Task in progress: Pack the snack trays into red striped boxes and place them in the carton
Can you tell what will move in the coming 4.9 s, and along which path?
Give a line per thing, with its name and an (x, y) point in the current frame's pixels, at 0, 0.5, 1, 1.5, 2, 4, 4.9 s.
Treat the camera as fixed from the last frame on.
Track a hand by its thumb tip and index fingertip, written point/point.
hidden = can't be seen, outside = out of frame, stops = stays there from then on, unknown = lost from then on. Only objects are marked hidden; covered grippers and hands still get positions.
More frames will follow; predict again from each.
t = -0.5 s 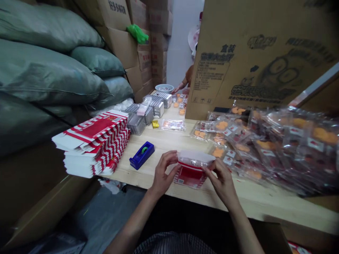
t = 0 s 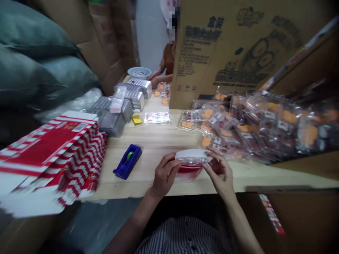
red striped snack box: (190, 166) (194, 169) (198, 174) (198, 173) (199, 178) (194, 204) (195, 205)
left hand: (176, 166)/(182, 163) (178, 165)/(184, 162) (184, 174)/(185, 175) (184, 166)/(180, 159) (191, 175)/(197, 167) (188, 178)/(188, 179) (185, 182)/(191, 183)
right hand: (205, 165)/(210, 161) (211, 168)/(216, 161) (213, 176)/(215, 179) (212, 167)/(214, 160) (212, 169)/(208, 170) (198, 177)/(193, 176) (204, 180)/(199, 180)

